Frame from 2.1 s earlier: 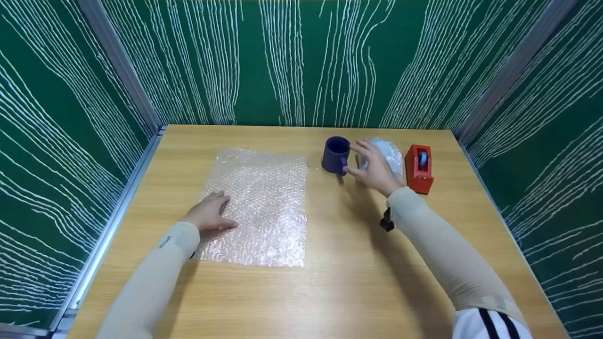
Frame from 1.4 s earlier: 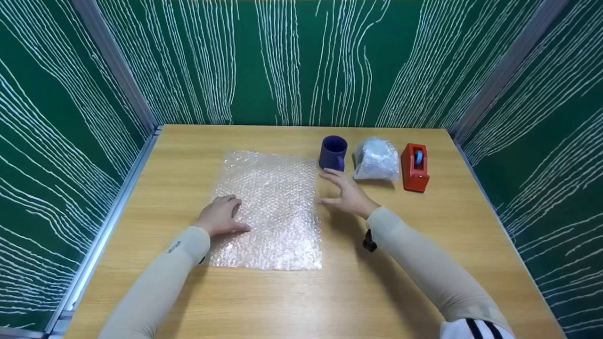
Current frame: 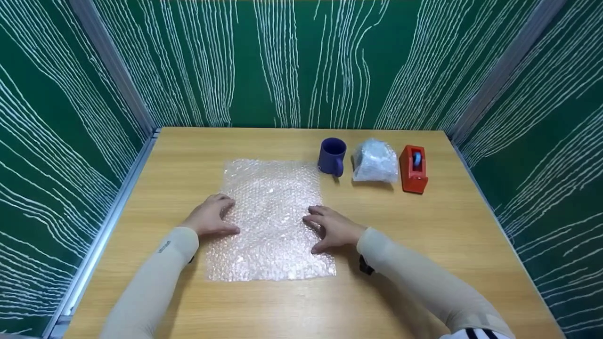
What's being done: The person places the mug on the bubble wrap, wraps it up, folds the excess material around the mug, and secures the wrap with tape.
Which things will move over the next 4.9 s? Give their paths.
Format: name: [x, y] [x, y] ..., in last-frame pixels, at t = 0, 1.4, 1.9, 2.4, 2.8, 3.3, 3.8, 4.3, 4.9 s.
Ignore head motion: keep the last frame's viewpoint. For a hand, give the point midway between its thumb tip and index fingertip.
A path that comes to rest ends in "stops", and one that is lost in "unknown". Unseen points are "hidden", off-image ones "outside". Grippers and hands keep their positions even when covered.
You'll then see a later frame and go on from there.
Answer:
dark blue mug: [332, 155] [332, 155] [332, 155] [332, 154] [331, 155] [331, 154] [332, 156] [331, 155] [310, 165]
right hand: [320, 233] [343, 162] [348, 153] [348, 148] [348, 146] [348, 145] [347, 148] [345, 147] [324, 157]

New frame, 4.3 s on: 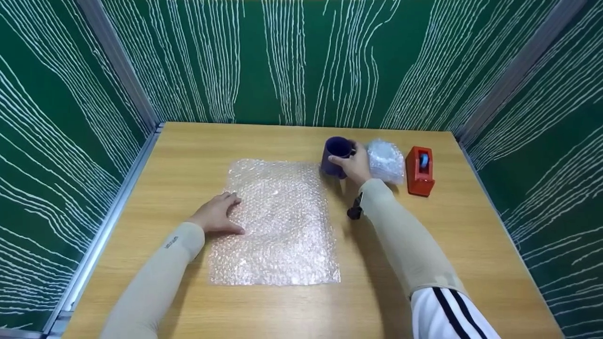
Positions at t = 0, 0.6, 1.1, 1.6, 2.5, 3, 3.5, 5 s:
clear bubble wrap sheet: [276, 221] [276, 221] [276, 221] [276, 221] [276, 221] [284, 234] [293, 235] [292, 231]
dark blue mug: [336, 155] [315, 165] [296, 179] [281, 196] [280, 204] [287, 206] [298, 206] [299, 202]
left hand: [256, 213] [256, 213] [256, 213] [256, 214] [256, 214] [254, 190] [258, 182] [287, 168]
right hand: [351, 147] [330, 157] [310, 171] [297, 187] [294, 196] [302, 198] [313, 199] [313, 195]

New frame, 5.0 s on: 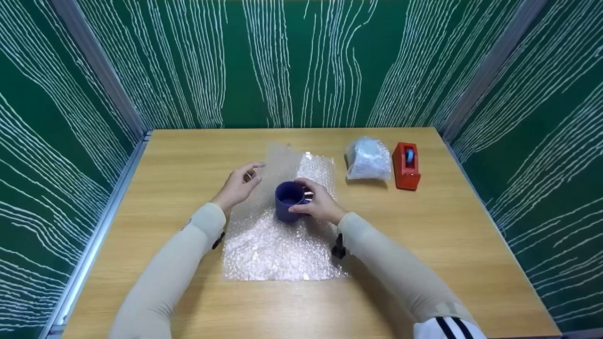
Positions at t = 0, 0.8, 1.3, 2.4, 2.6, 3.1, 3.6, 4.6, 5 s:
left hand: [276, 169] [290, 184] [288, 189] [265, 206] [275, 192] [295, 179] [302, 186] [302, 189] [297, 186]
right hand: [303, 194] [316, 167] [314, 179] [316, 204] [317, 208] [317, 211] [318, 214] [325, 209] [332, 222]

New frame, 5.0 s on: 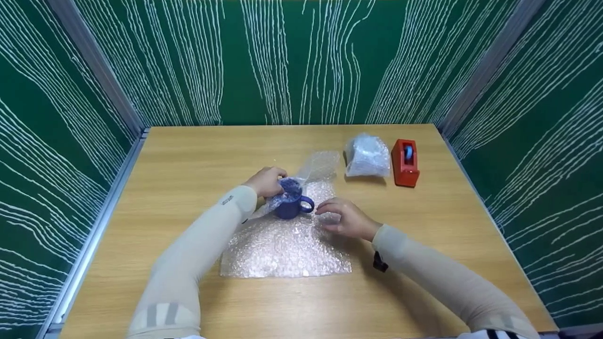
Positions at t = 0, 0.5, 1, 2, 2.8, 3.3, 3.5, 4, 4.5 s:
clear bubble wrap sheet: [285, 227] [285, 227] [284, 227] [284, 226] [279, 214] [279, 211] stops
right hand: [331, 219] [341, 237] [352, 248] [339, 223] [328, 195] [319, 184] [317, 181] [312, 180] [312, 179]

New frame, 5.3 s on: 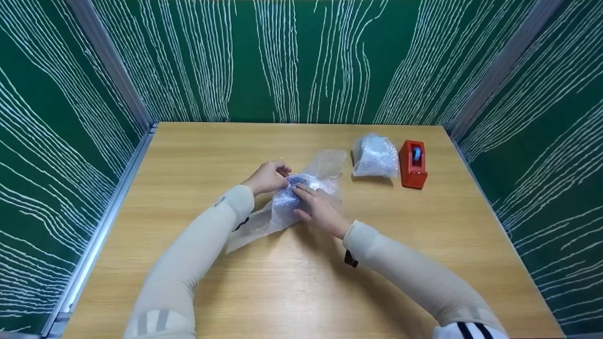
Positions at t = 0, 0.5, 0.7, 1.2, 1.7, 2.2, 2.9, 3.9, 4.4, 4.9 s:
clear bubble wrap sheet: [285, 207] [287, 207] [288, 208] [295, 213] [296, 216] stops
left hand: [302, 177] [304, 181] [306, 182] [311, 185] [314, 185] [313, 186] [314, 186] [315, 188] [317, 178] [314, 182]
right hand: [305, 198] [308, 201] [309, 203] [318, 200] [323, 196] [332, 183] [331, 180] [326, 182] stops

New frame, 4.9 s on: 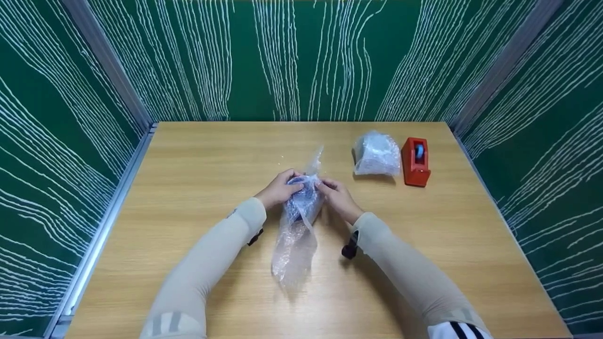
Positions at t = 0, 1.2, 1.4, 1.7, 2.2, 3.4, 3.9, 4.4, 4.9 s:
right hand: [327, 179] [336, 157] [337, 159] [339, 158] [335, 158] [323, 182] [322, 188] [322, 196] [319, 198]

